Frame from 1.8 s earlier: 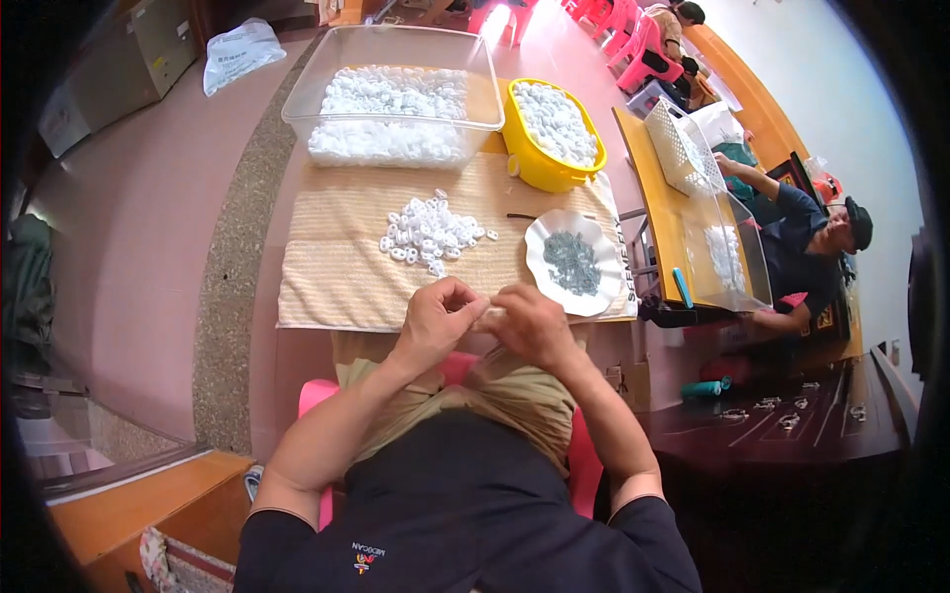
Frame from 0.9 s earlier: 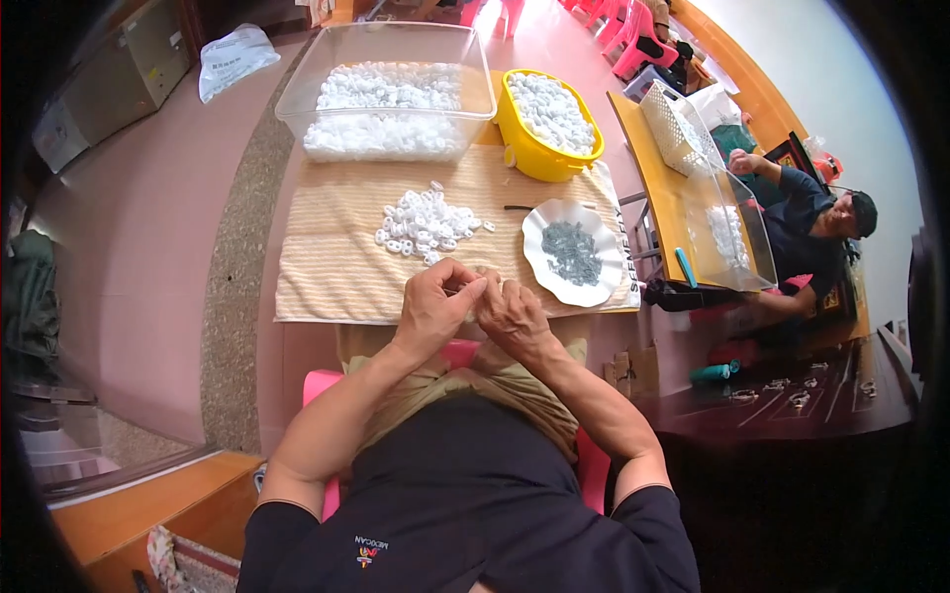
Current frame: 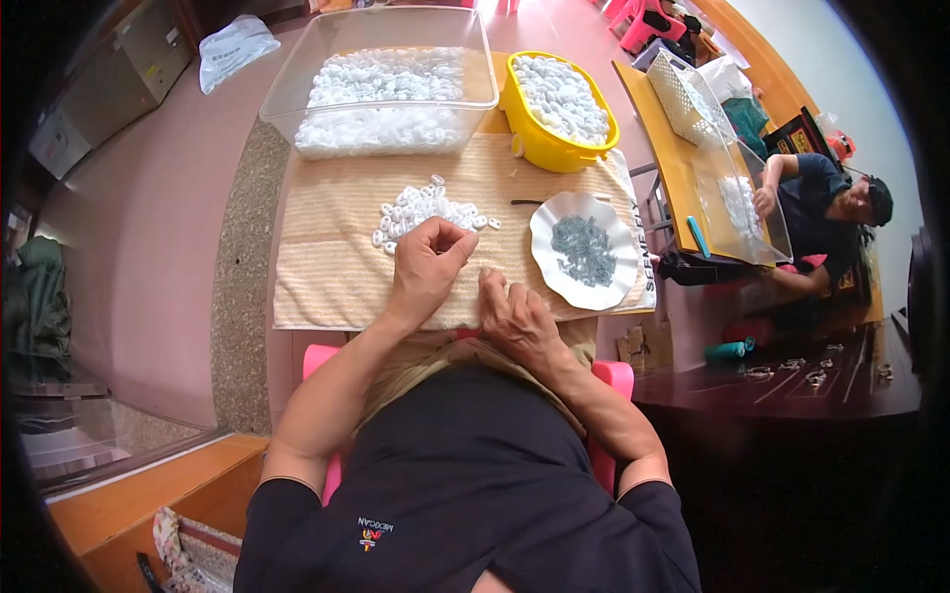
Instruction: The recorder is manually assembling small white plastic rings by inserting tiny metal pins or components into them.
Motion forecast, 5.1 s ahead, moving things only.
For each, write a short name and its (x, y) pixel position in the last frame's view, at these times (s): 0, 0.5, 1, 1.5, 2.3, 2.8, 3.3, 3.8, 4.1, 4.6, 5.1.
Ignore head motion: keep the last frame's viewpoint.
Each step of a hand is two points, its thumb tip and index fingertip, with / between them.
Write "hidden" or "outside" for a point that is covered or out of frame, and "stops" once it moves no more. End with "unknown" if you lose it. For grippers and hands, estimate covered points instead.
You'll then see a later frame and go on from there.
right hand: (504, 293)/(503, 277) (505, 301)/(504, 279) (503, 295)/(500, 279) (497, 303)/(497, 272) (507, 228)/(515, 232) (499, 226)/(501, 219) (486, 233)/(491, 224) (489, 242)/(492, 231) (539, 240)/(542, 232) (577, 257)/(575, 246) (566, 259)/(565, 252)

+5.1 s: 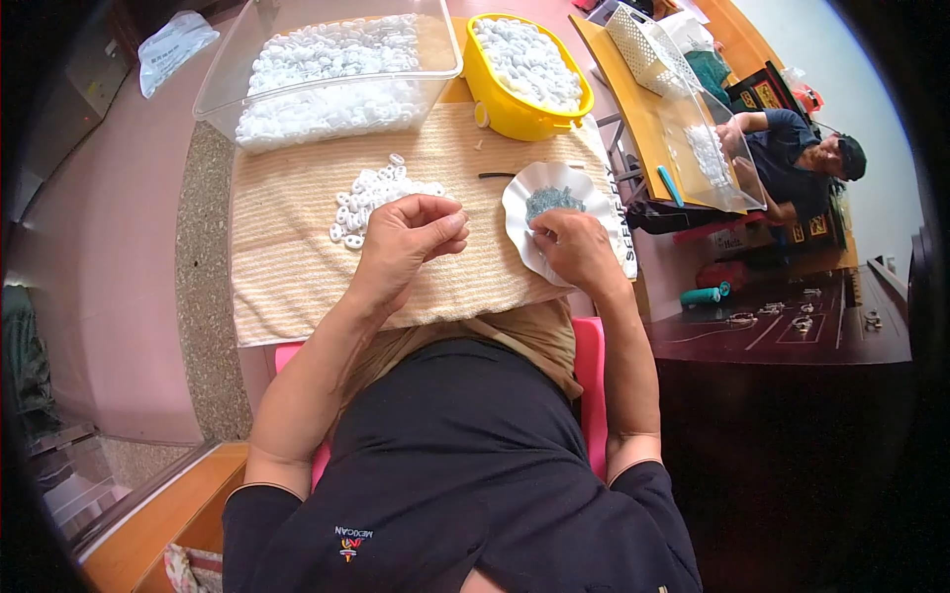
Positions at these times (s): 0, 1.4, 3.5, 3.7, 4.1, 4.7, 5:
small translucent plastic ring base: (465, 215) (467, 220) hidden (482, 234) stops

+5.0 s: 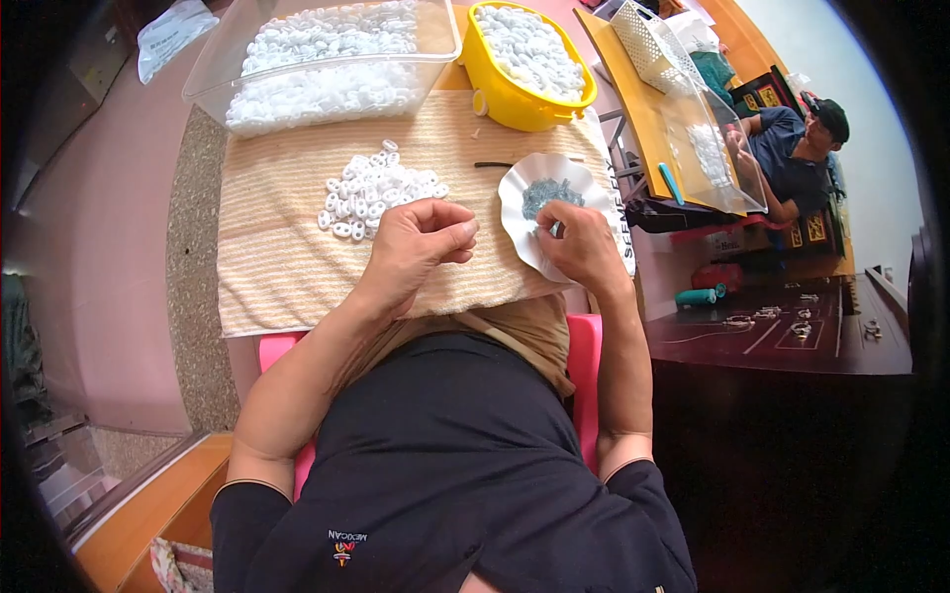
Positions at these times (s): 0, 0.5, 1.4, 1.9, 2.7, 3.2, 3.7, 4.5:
white scalloped dish of metal pins: (557, 216) (557, 216) (557, 216) (557, 216) (559, 192) stops
tiny metal pin: hidden hidden hidden hidden hidden (505, 213) (489, 224) (484, 230)
right hand: (547, 228)/(548, 222) (546, 230)/(548, 222) (541, 228)/(539, 224) (544, 219)/(542, 214) (571, 205)/(574, 202) (512, 219)/(516, 214) (496, 227)/(490, 225) (491, 233)/(487, 234)

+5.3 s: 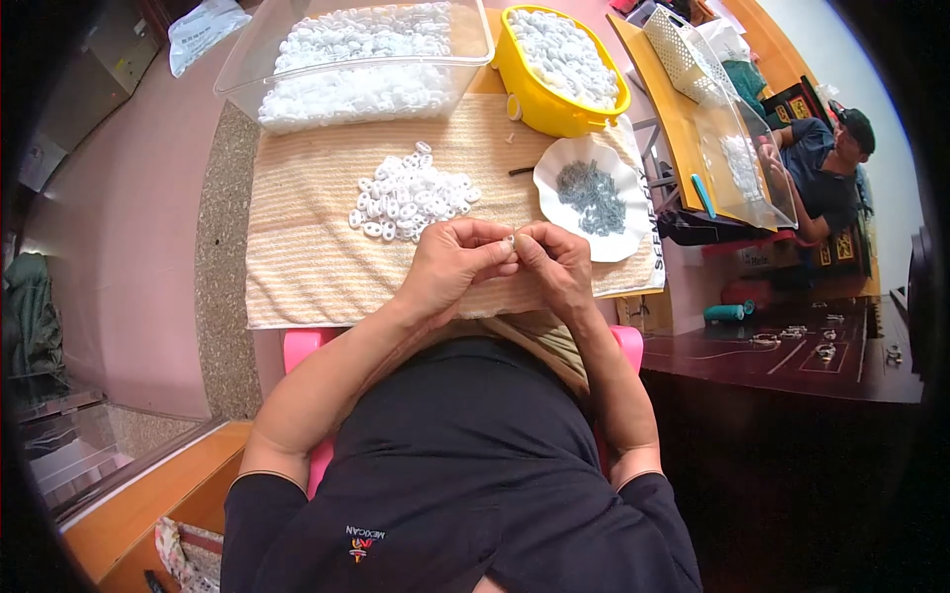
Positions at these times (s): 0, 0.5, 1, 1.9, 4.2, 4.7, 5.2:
small translucent plastic ring base: (509, 242) (511, 239) (466, 186) (453, 179) (472, 197) (472, 197) (477, 203)
left hand: (508, 243)/(511, 236) (506, 239)/(509, 232) (454, 191)/(459, 179) (443, 180)/(445, 170) (466, 198)/(469, 189) stops
right hand: (518, 240)/(511, 246) (523, 236)/(516, 234) (505, 221)/(501, 217) (488, 218)/(496, 211) (490, 254)/(488, 243) (500, 248)/(499, 227) (500, 236)/(498, 214)

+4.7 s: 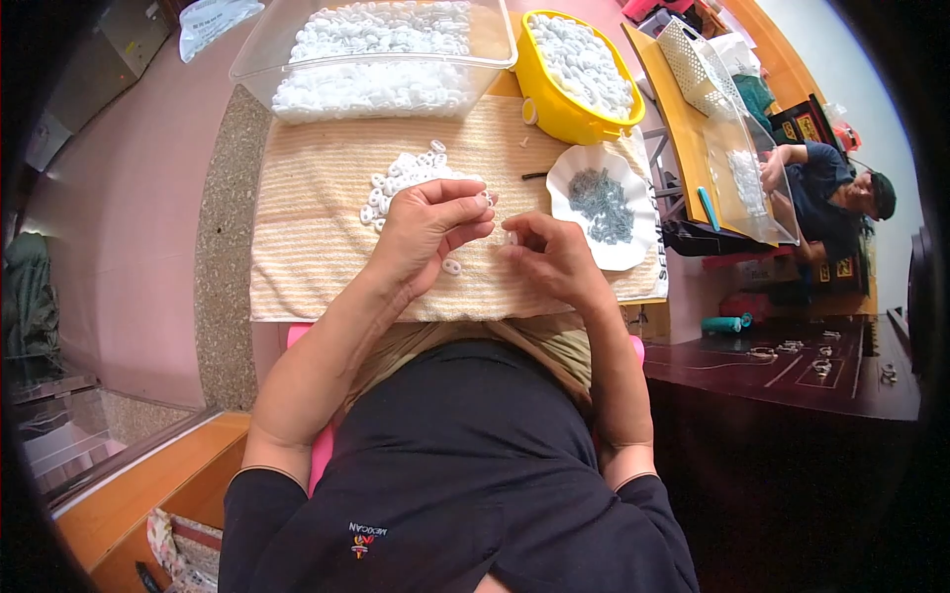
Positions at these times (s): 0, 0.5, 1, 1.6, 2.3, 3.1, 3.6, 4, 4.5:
small translucent plastic ring base: (487, 199) (491, 205) (496, 217) (502, 226) (505, 227) (506, 229) stops
left hand: (481, 199)/(484, 190) (484, 204)/(488, 196) (492, 217)/(493, 209) (497, 224)/(497, 219) (499, 225)/(499, 220) unknown
right hand: (511, 251)/(511, 230) (512, 239)/(510, 217) stops

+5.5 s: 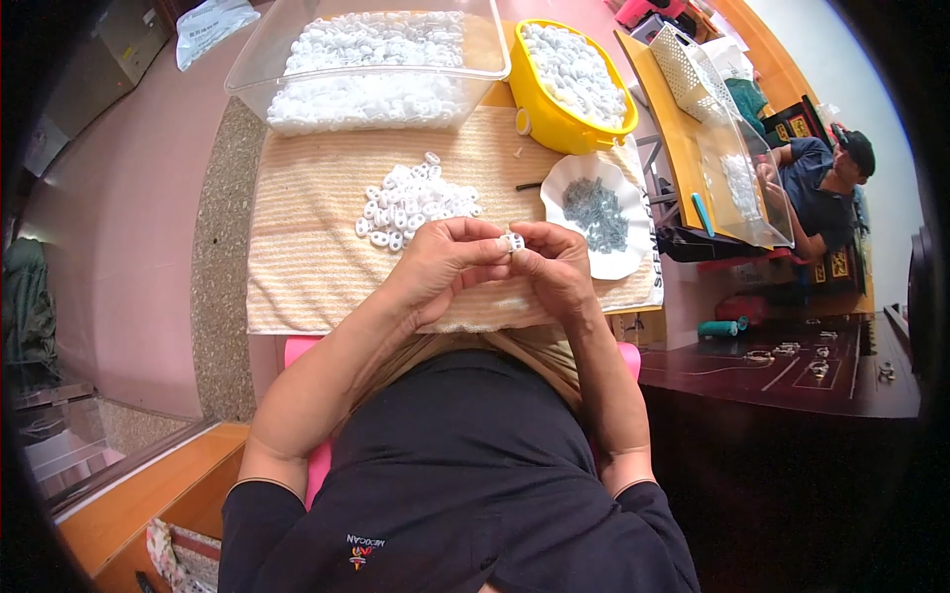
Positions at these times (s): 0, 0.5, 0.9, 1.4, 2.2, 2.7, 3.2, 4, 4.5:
left hand: (501, 241)/(499, 238) (506, 242)/(504, 244) (510, 247)/(507, 253) (509, 243)/(509, 249) (586, 494)/(616, 476) outside outside unknown
right hand: (518, 256)/(511, 228) (520, 258)/(517, 228) (518, 267)/(517, 236) (517, 262)/(520, 233) (613, 119)/(617, 106) (547, 199)/(549, 186) (489, 236)/(486, 217) (482, 226)/(484, 222) (492, 223)/(490, 215)

